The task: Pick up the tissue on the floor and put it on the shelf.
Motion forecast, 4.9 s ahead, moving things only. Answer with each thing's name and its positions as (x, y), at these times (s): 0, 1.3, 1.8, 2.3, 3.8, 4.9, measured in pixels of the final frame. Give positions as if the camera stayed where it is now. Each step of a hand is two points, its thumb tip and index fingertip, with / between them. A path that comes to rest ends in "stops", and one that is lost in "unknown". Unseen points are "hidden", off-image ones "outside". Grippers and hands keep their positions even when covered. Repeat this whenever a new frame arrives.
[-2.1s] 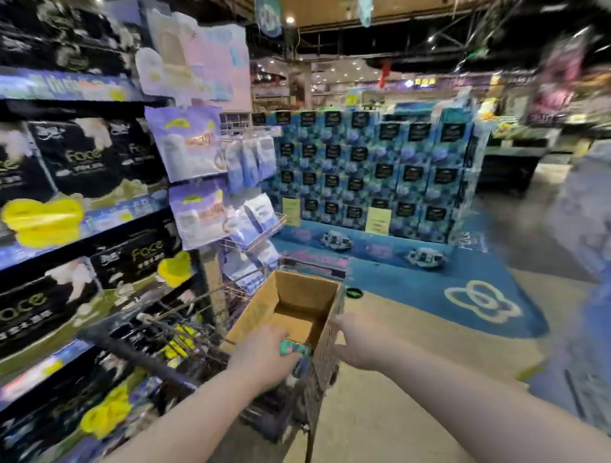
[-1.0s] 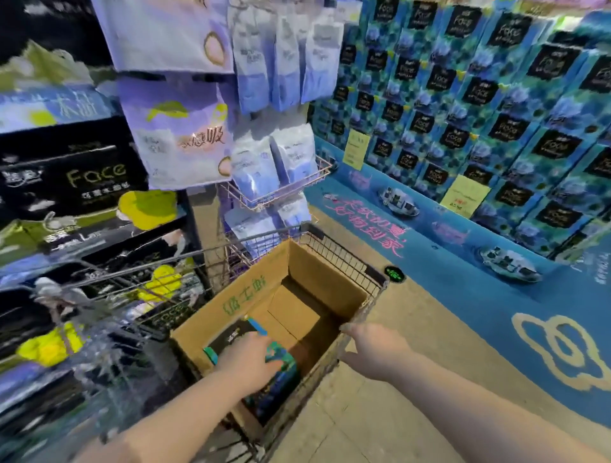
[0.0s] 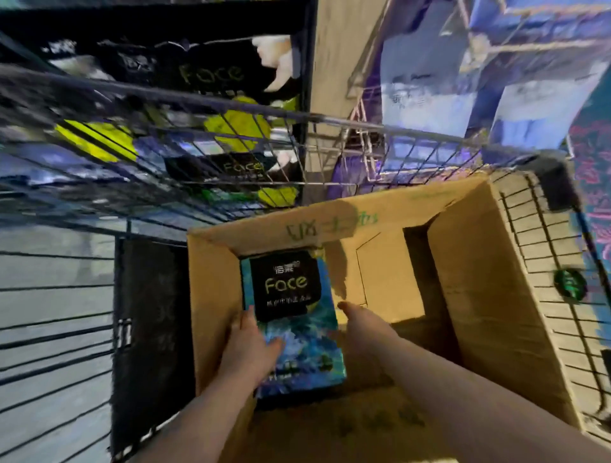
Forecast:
blue floral Face tissue pack with white handle: (292, 321) (301, 322) outside hidden hidden hidden
left hand: (281, 332)/(247, 300) (288, 354)/(199, 285) unknown
right hand: (327, 330)/(338, 307) (316, 346)/(341, 286) unknown

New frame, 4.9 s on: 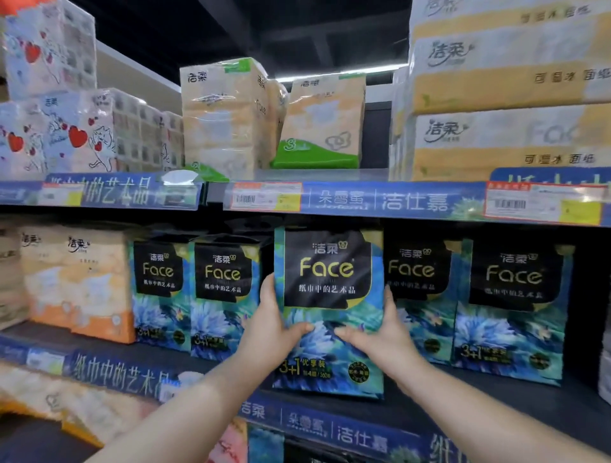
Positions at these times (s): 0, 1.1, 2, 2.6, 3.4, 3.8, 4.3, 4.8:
blue floral Face tissue pack with white handle: (329, 310) (315, 305) (297, 320) stops
left hand: (313, 321)/(273, 267) (286, 323)/(259, 271) (275, 362)/(260, 315) outside unknown
right hand: (332, 331)/(382, 281) (323, 348)/(363, 290) (329, 353)/(359, 295) outside/(243, 453) unknown

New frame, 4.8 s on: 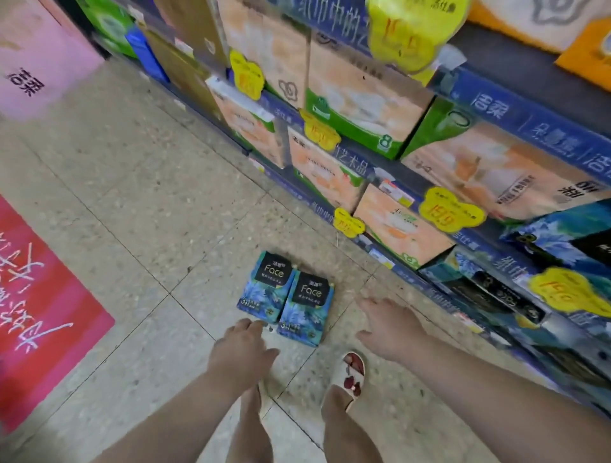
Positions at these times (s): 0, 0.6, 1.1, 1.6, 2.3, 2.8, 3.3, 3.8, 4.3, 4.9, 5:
blue floral Face tissue pack: (306, 307) (306, 307) (308, 303) (312, 307) (323, 312) (334, 305) outside hidden hidden hidden hidden
left hand: (277, 343)/(264, 318) (291, 311)/(283, 296) (299, 310)/(288, 298) (302, 311)/(291, 295) (309, 309)/(305, 294) (312, 294)/(310, 257) outside/(506, 364) unknown
right hand: (356, 327)/(355, 295) (323, 311)/(334, 297) (316, 313)/(326, 304) (316, 313)/(326, 307) (328, 317)/(344, 308) (342, 312)/(375, 299) outside unknown

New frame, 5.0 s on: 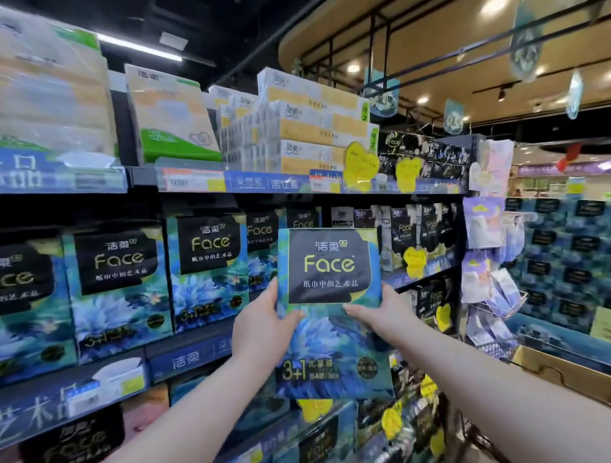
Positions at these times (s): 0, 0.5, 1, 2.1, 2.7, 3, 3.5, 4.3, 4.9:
blue floral Face tissue pack: (332, 312) (309, 269) (292, 251) (269, 260) (267, 260) (277, 255) stops
left hand: (301, 306)/(274, 269) (292, 263)/(264, 237) (288, 242)/(260, 221) (250, 237)/(234, 205) (251, 236)/(237, 199) (253, 258)/(236, 224) (185, 417)/(136, 396) unknown
right hand: (340, 304)/(360, 296) (319, 263)/(327, 256) (303, 242)/(305, 236) (280, 263)/(289, 240) (287, 257)/(293, 238) (293, 252)/(294, 222) (221, 363)/(195, 340) unknown

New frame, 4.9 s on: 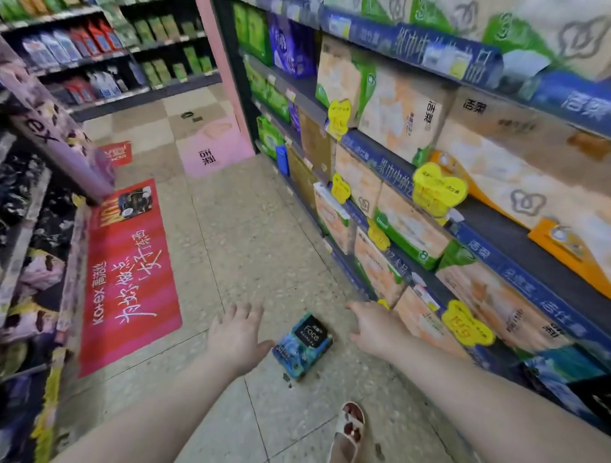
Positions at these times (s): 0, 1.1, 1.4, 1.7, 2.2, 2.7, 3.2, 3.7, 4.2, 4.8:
blue floral Face tissue pack: (303, 346) (303, 346) (303, 346) (303, 346) (304, 346) (309, 330) (312, 308) (354, 388) hidden hidden
left hand: (278, 336)/(262, 299) (274, 281)/(279, 271) (284, 307)/(288, 297) (292, 326)/(293, 312) (301, 338)/(297, 334) (303, 319)/(302, 313) (309, 289)/(313, 283) (359, 357)/(371, 337) unknown
right hand: (343, 331)/(345, 307) (311, 308)/(323, 305) (312, 329)/(322, 329) (311, 343)/(321, 345) (306, 350)/(314, 353) (310, 334)/(322, 339) (312, 312)/(324, 324) (343, 410)/(356, 437) unknown

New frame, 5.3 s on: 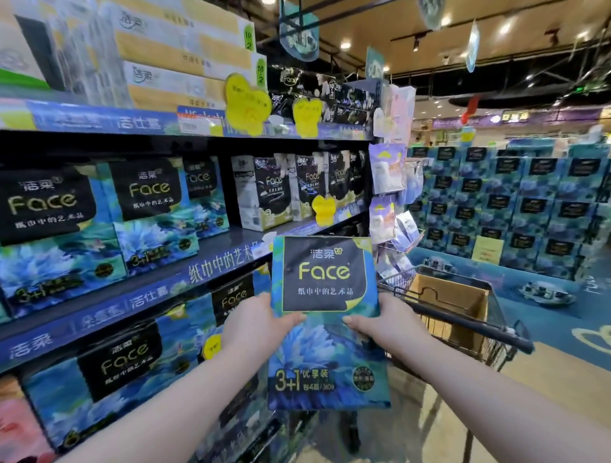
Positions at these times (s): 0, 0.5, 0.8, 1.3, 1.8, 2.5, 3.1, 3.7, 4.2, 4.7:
blue floral Face tissue pack: (327, 321) (318, 254) (285, 226) (257, 200) (235, 191) (229, 199) (219, 201) (215, 205) (221, 202) (221, 202)
left hand: (305, 307)/(281, 308) (297, 250)/(273, 259) (266, 219)/(244, 228) (242, 194)/(223, 195) (222, 186)/(204, 183) (198, 175)/(163, 146) (191, 180)/(175, 146) (192, 183)/(175, 150) (189, 183)/(175, 140) (128, 189)/(92, 150)
right hand: (342, 314)/(359, 307) (325, 248)/(332, 243) (292, 221)/(300, 219) (263, 198)/(272, 196) (240, 188)/(240, 185) (235, 214)/(239, 186) (230, 215)/(234, 186) (231, 219)/(226, 201) (224, 188)/(235, 158) (187, 188)/(173, 162)

